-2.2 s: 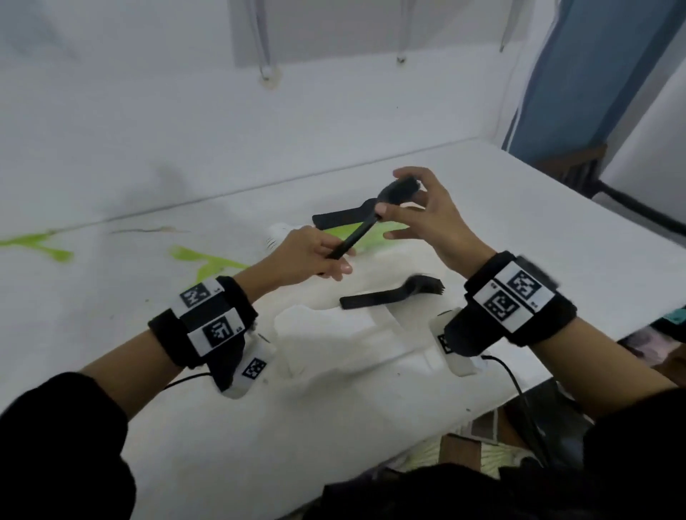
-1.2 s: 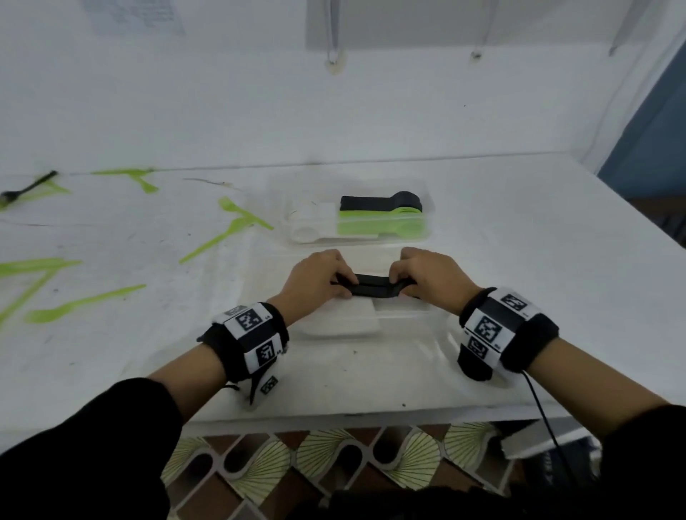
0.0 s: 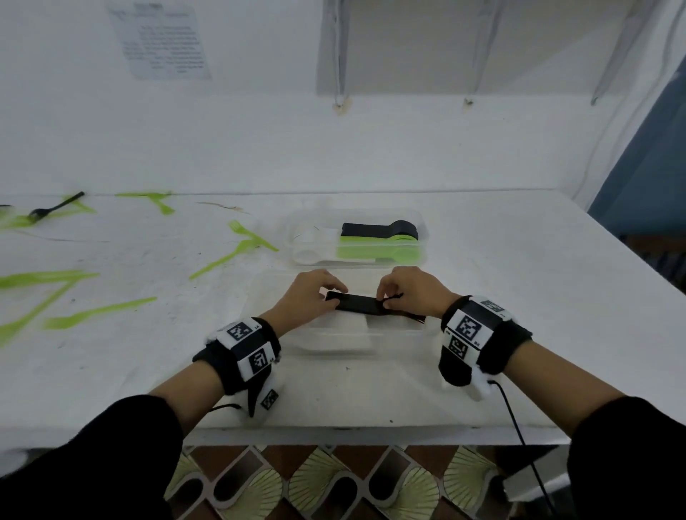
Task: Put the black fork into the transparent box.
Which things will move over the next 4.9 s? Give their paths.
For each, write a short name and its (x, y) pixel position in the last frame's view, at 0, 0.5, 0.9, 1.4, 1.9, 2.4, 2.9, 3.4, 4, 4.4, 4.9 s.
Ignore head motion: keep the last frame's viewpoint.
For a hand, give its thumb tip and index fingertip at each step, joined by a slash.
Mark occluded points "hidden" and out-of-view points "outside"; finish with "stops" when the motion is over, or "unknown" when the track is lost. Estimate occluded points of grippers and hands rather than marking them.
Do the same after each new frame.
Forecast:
stack of black plastic forks: (367, 305) (336, 307) (308, 309) hidden hidden hidden hidden hidden hidden hidden hidden
left hand: (334, 300)/(345, 292) (203, 284)/(212, 274) outside/(8, 321) outside outside outside outside outside outside outside outside
right hand: (384, 301)/(378, 297) (243, 286)/(236, 285) (52, 306)/(42, 300) outside outside outside outside outside outside outside outside

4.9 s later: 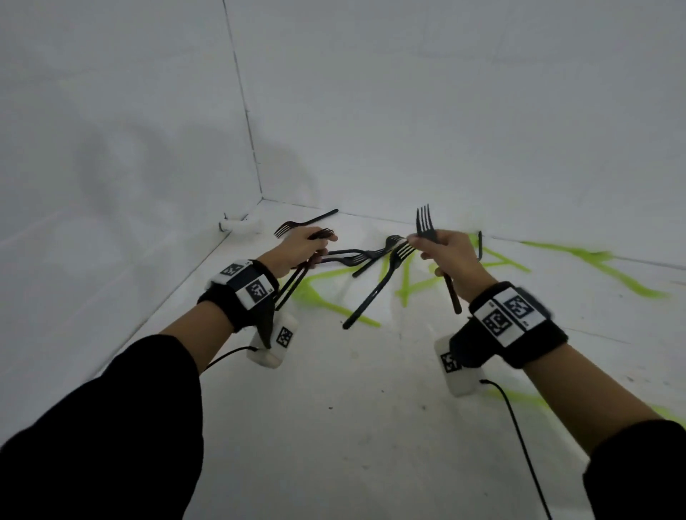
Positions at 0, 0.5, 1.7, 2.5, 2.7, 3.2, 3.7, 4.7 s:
bunch of black plastic forks: (300, 268) (359, 249) (367, 220) (359, 236) (332, 219) (291, 227) (275, 214) (335, 240)
left hand: (323, 242)/(335, 240) (363, 264)/(359, 248) (376, 221)/(374, 226) (375, 202)/(374, 212) (339, 175)/(344, 180) (303, 188)/(307, 189) (290, 213)/(286, 205) (374, 210)/(378, 215)
right hand: (411, 236)/(409, 237) (496, 214)/(485, 222) (468, 241)/(465, 237) (418, 214)/(417, 219) (373, 219)/(383, 223) (354, 239)/(359, 230) (340, 235)/(341, 233) (409, 249)/(414, 237)

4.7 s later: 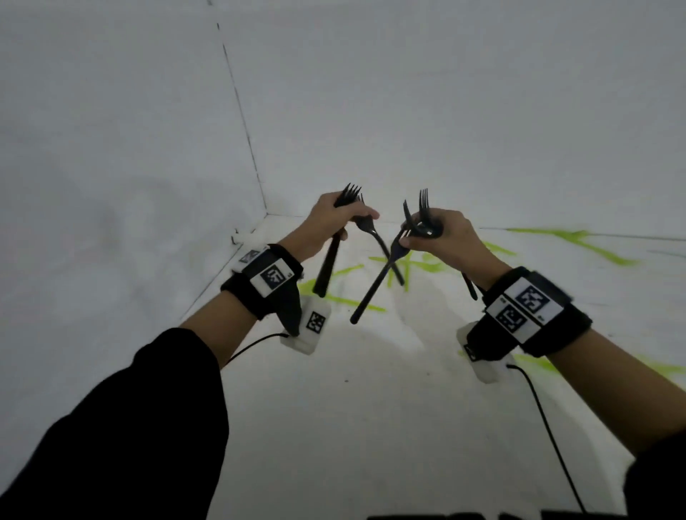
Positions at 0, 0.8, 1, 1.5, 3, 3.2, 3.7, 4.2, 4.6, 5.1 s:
bunch of black plastic forks: (336, 242) (493, 475) (483, 500) (473, 515) (447, 479) (461, 483) (454, 488) (449, 502) (448, 504) (450, 517)
left hand: (367, 210)/(371, 214) (514, 405)/(533, 413) (500, 409)/(510, 424) (465, 418)/(478, 437) (463, 400)/(465, 411) (476, 402)/(483, 423) (454, 407)/(473, 427) (435, 410)/(450, 432) (428, 413)/(439, 431) (433, 411)/(448, 436)
right hand: (401, 240)/(404, 229) (501, 377)/(520, 367) (509, 399)/(525, 406) (510, 429)/(494, 444) (487, 413)/(480, 423) (480, 437)/(452, 409) (469, 450)/(450, 425) (472, 468)/(437, 437) (475, 459)/(447, 465) (451, 474)/(429, 451)

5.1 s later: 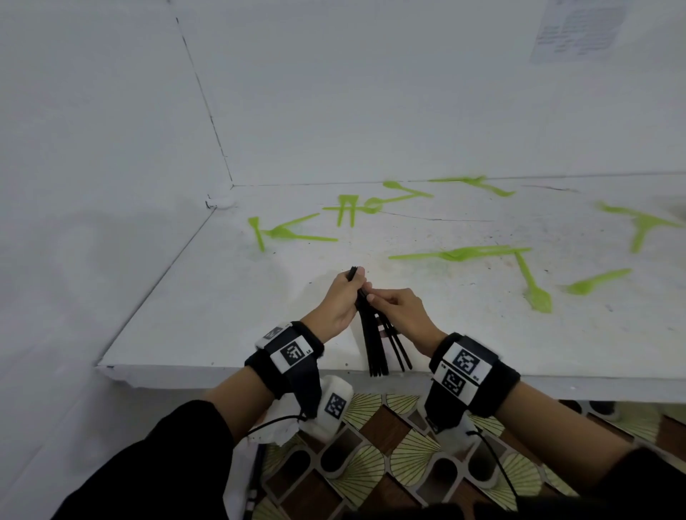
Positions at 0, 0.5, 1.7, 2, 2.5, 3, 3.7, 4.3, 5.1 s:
bunch of black plastic forks: (373, 322) (371, 311) outside outside outside outside outside outside outside
left hand: (361, 269)/(368, 277) (369, 267)/(371, 260) outside outside outside outside outside outside outside
right hand: (370, 293)/(358, 289) (378, 292)/(364, 291) outside outside outside outside outside outside outside

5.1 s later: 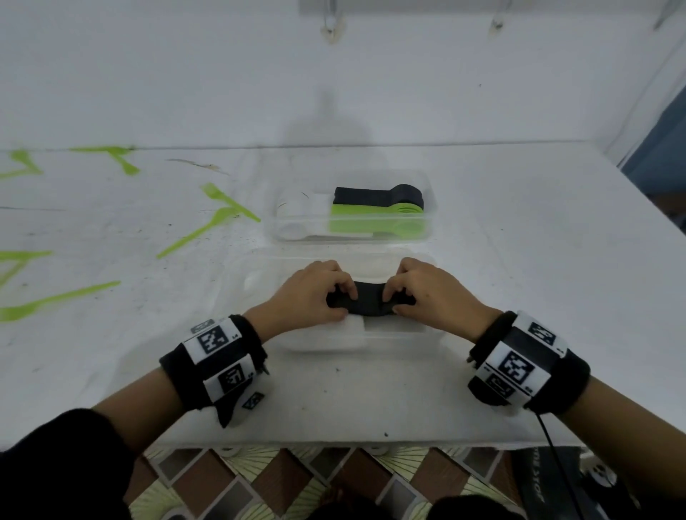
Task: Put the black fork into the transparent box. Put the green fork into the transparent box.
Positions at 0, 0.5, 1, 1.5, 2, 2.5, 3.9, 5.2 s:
bunch of black plastic forks: (370, 306) (341, 311) hidden hidden hidden hidden hidden hidden
bunch of green plastic forks: (19, 257) (19, 257) (19, 257) (19, 257) (18, 282) outside (14, 260) (106, 217)
left hand: (344, 311)/(355, 297) (247, 267)/(254, 259) outside/(4, 274) outside outside outside outside (5, 151)/(26, 166)
right hand: (389, 305)/(380, 296) (278, 273)/(269, 264) (84, 249)/(80, 243) (29, 320)/(30, 295) outside outside outside (33, 190)/(36, 191)

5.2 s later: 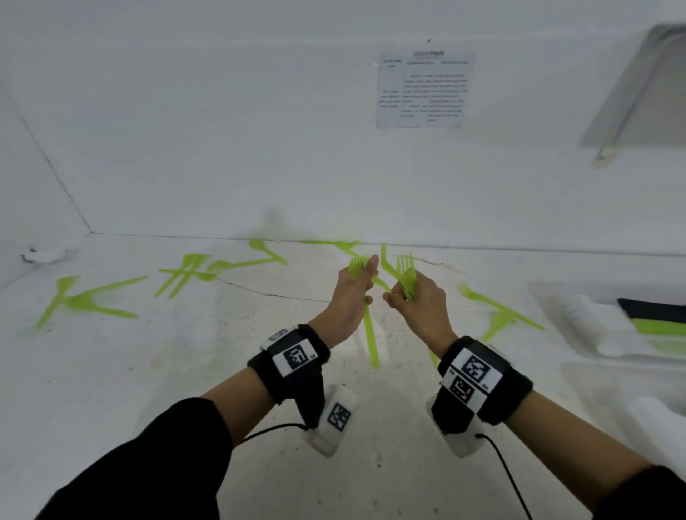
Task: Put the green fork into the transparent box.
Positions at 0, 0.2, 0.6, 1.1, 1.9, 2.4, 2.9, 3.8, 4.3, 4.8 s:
bunch of green plastic forks: (368, 311) (368, 313) (364, 316) (373, 318) (357, 324) (331, 330) (327, 316) (471, 322) outside outside
left hand: (379, 256)/(370, 267) (363, 272)/(371, 276) (362, 267)/(360, 268) (361, 269)/(373, 272) (345, 269)/(364, 276) (326, 273)/(339, 278) (313, 279)/(323, 287) (431, 327)/(441, 325) outside outside
right hand: (386, 291)/(395, 293) (368, 300)/(374, 297) (377, 294)/(367, 303) (388, 289)/(372, 297) (350, 310)/(350, 301) (326, 317)/(318, 314) (322, 311)/(324, 296) (498, 322)/(495, 305) outside outside

